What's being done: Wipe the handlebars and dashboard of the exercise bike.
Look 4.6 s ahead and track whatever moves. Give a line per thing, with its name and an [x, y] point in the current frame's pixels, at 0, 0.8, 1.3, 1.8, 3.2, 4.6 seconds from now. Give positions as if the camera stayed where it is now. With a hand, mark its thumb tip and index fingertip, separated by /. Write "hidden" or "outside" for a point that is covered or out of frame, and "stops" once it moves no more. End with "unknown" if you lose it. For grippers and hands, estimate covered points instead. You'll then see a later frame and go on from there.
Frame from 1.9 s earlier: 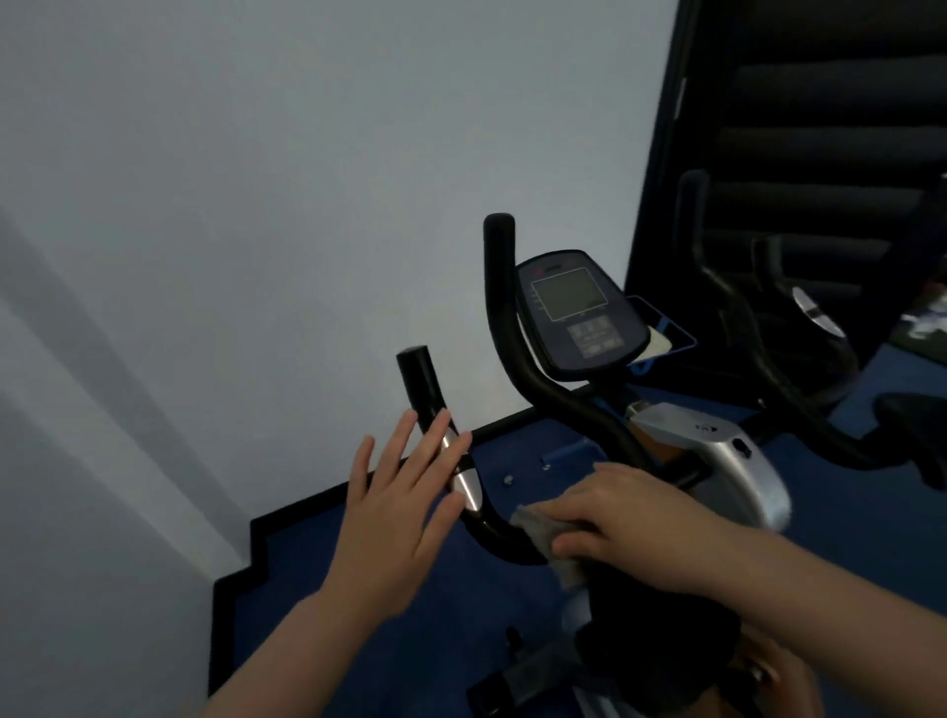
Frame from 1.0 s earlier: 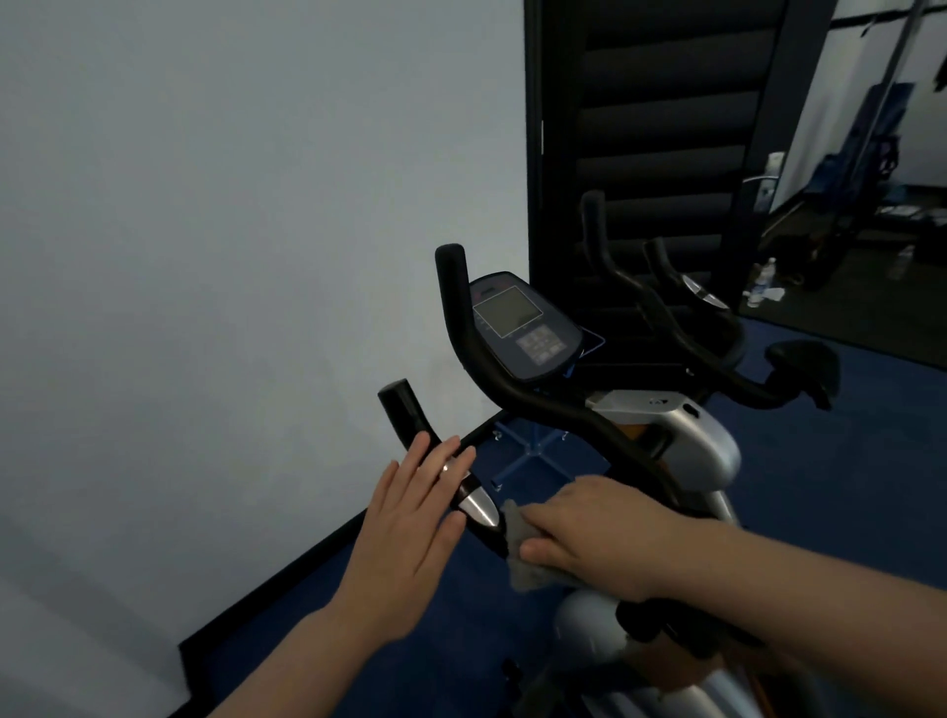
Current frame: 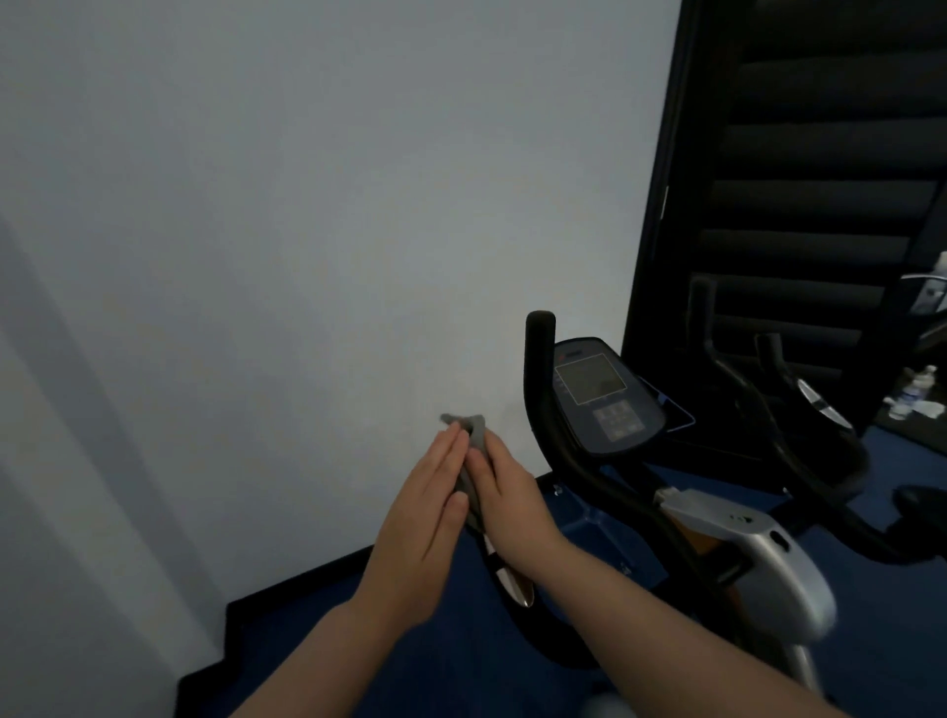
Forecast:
gray cleaning cloth: [471, 444] [536, 623] [578, 652] [570, 650] [465, 443] [607, 639]
left hand: [464, 489]/[462, 430] [512, 515]/[496, 455] [526, 544]/[532, 506] [526, 545]/[531, 500] [448, 479]/[452, 430] [534, 560]/[509, 499]
right hand: [468, 446]/[449, 429] [520, 602]/[537, 608] [565, 647]/[588, 641] [558, 653]/[570, 638] [454, 441]/[442, 424] [606, 644]/[617, 637]

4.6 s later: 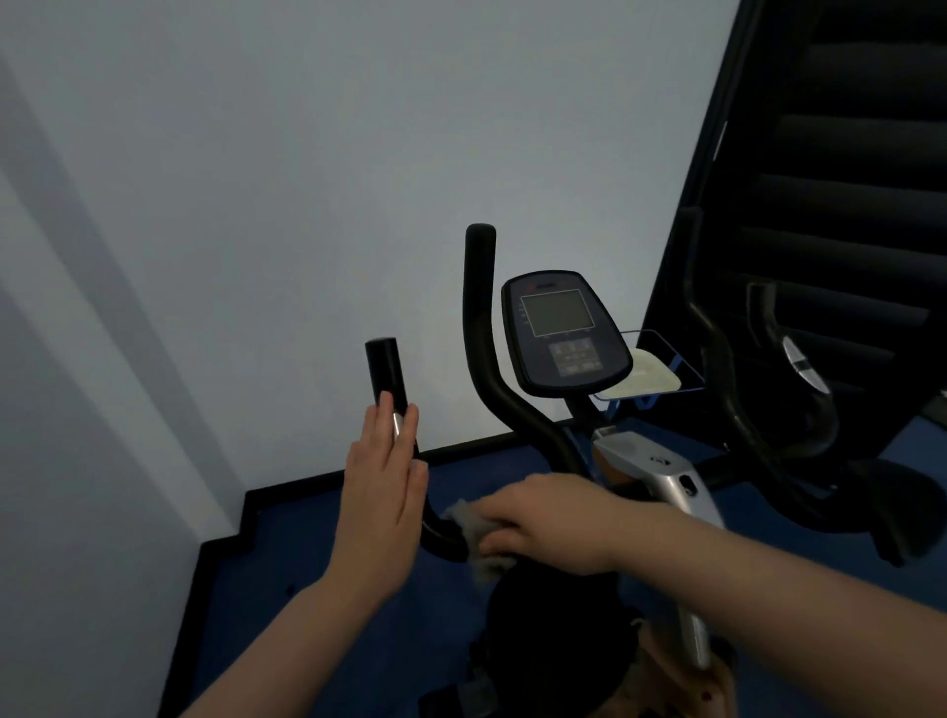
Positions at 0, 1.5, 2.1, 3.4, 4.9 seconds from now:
gray cleaning cloth: [476, 539] [549, 428] [544, 411] [484, 318] [512, 222]
left hand: [423, 460]/[413, 403] [442, 438]/[457, 431] [418, 365]/[419, 328] [417, 365]/[423, 342] [421, 363]/[423, 341]
right hand: [473, 542]/[488, 539] [553, 434]/[537, 403] [558, 411]/[518, 390] [494, 333]/[482, 318] [507, 245]/[505, 204]

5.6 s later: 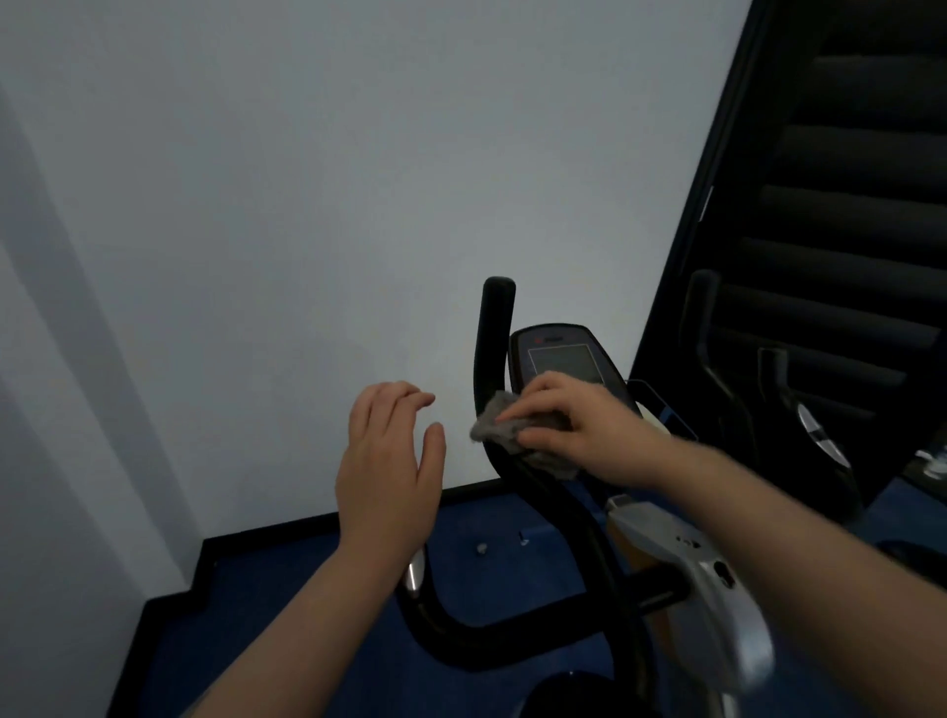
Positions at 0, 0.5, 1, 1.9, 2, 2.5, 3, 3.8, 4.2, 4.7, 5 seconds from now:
gray cleaning cloth: [511, 431] [529, 479] [519, 423] [517, 327] [512, 342] [496, 363] [492, 411] [494, 411] [481, 342] [459, 327] [451, 346]
right hand: [515, 434]/[497, 416] [544, 479]/[515, 466] [512, 416]/[494, 401] [521, 323]/[515, 297] [510, 344]/[513, 326] [490, 378]/[491, 362] [494, 422]/[480, 408] [493, 411]/[480, 391] [486, 352]/[481, 329] [487, 349]/[465, 344] [463, 353]/[452, 349]

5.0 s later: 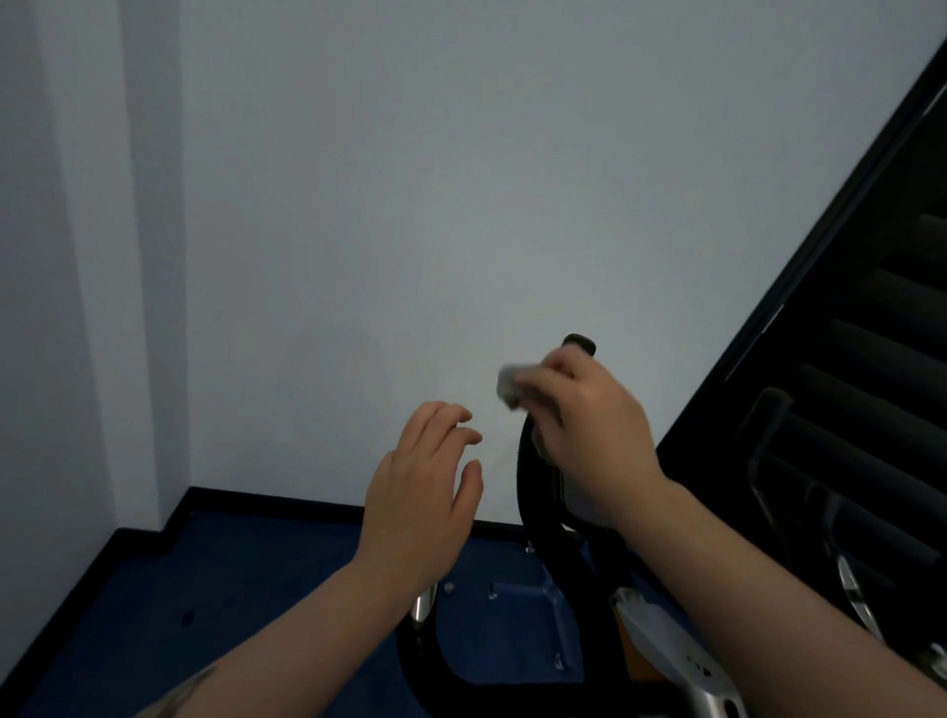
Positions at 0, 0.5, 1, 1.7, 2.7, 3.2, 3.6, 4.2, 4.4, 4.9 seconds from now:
gray cleaning cloth: [518, 388] [520, 373] [523, 398] [540, 472] [551, 449] [599, 400] [582, 441] [538, 423] [533, 502] [555, 558]
left hand: [471, 460]/[480, 446] [469, 461]/[480, 447] [467, 460]/[480, 447] [436, 463]/[477, 444] [444, 464]/[480, 448] [452, 470]/[480, 451] [453, 472]/[479, 453] [455, 470]/[474, 451] [454, 470]/[473, 451] [484, 555]/[498, 515]
right hand: [528, 398]/[519, 391] [528, 378]/[526, 369] [520, 387]/[520, 379] [533, 474]/[530, 451] [549, 443]/[538, 420] [606, 380]/[611, 364] [585, 417]/[583, 399] [536, 419]/[528, 403] [539, 513]/[517, 491] [559, 578]/[537, 556]

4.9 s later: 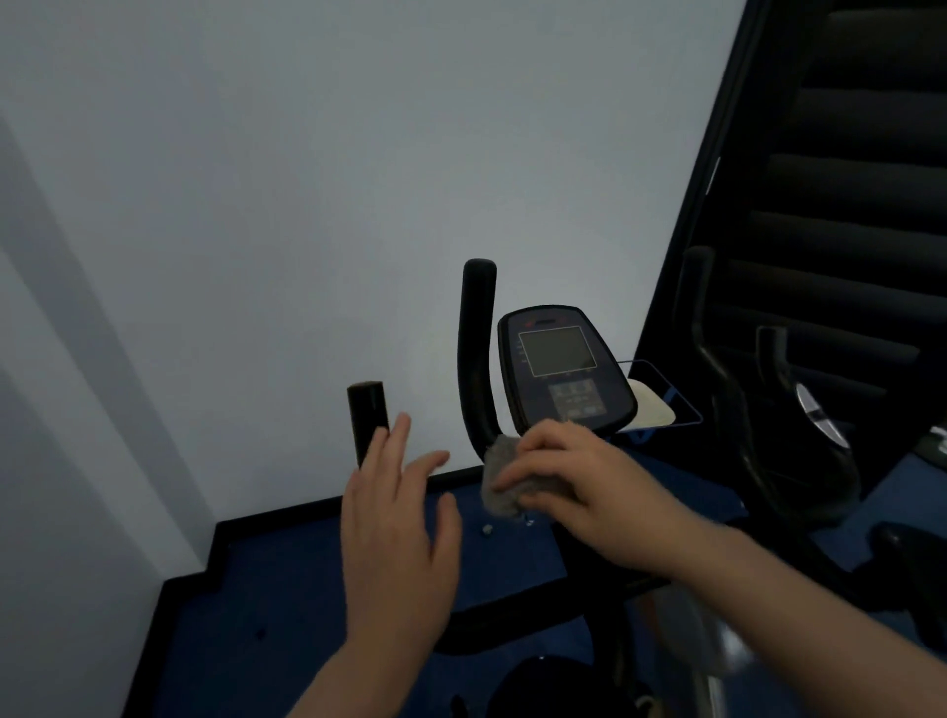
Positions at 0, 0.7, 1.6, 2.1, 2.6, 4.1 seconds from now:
gray cleaning cloth: [509, 478] [489, 437] [519, 470] [555, 490] [577, 537] [644, 671]
left hand: [446, 498]/[448, 458] [434, 503]/[444, 479] [461, 519]/[476, 503] [477, 538]/[485, 522] [476, 532]/[483, 538] [472, 532]/[480, 535]
right hand: [518, 495]/[491, 483] [498, 444]/[479, 419] [530, 470]/[515, 440] [561, 489]/[548, 460] [579, 548]/[566, 511] [641, 691]/[625, 650]

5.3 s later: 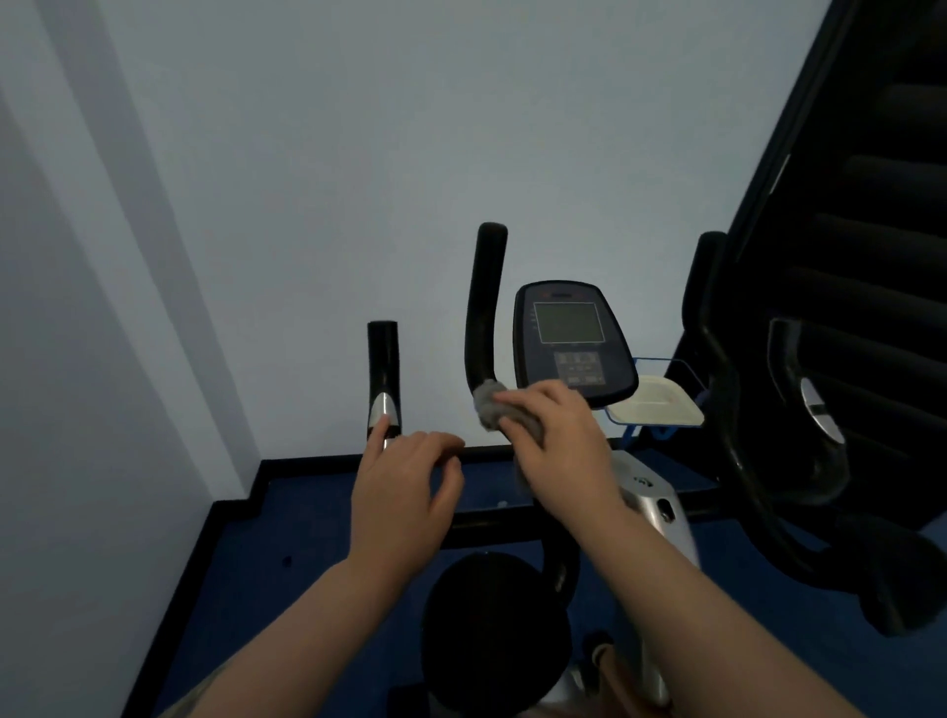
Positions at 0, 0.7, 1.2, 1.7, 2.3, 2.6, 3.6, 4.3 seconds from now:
gray cleaning cloth: [502, 409] [501, 354] [514, 261] [487, 266] [473, 297] [481, 280] [469, 336] [498, 358]
left hand: [452, 458]/[464, 452] [409, 355]/[410, 320] [408, 354]/[409, 317] [407, 355]/[411, 319] stops
right hand: [501, 422]/[492, 399] [488, 339]/[482, 325] [517, 239]/[521, 218] [496, 237]/[503, 205] [467, 307]/[466, 287] [476, 263]/[470, 241] [457, 318]/[451, 304] [496, 334]/[497, 325]

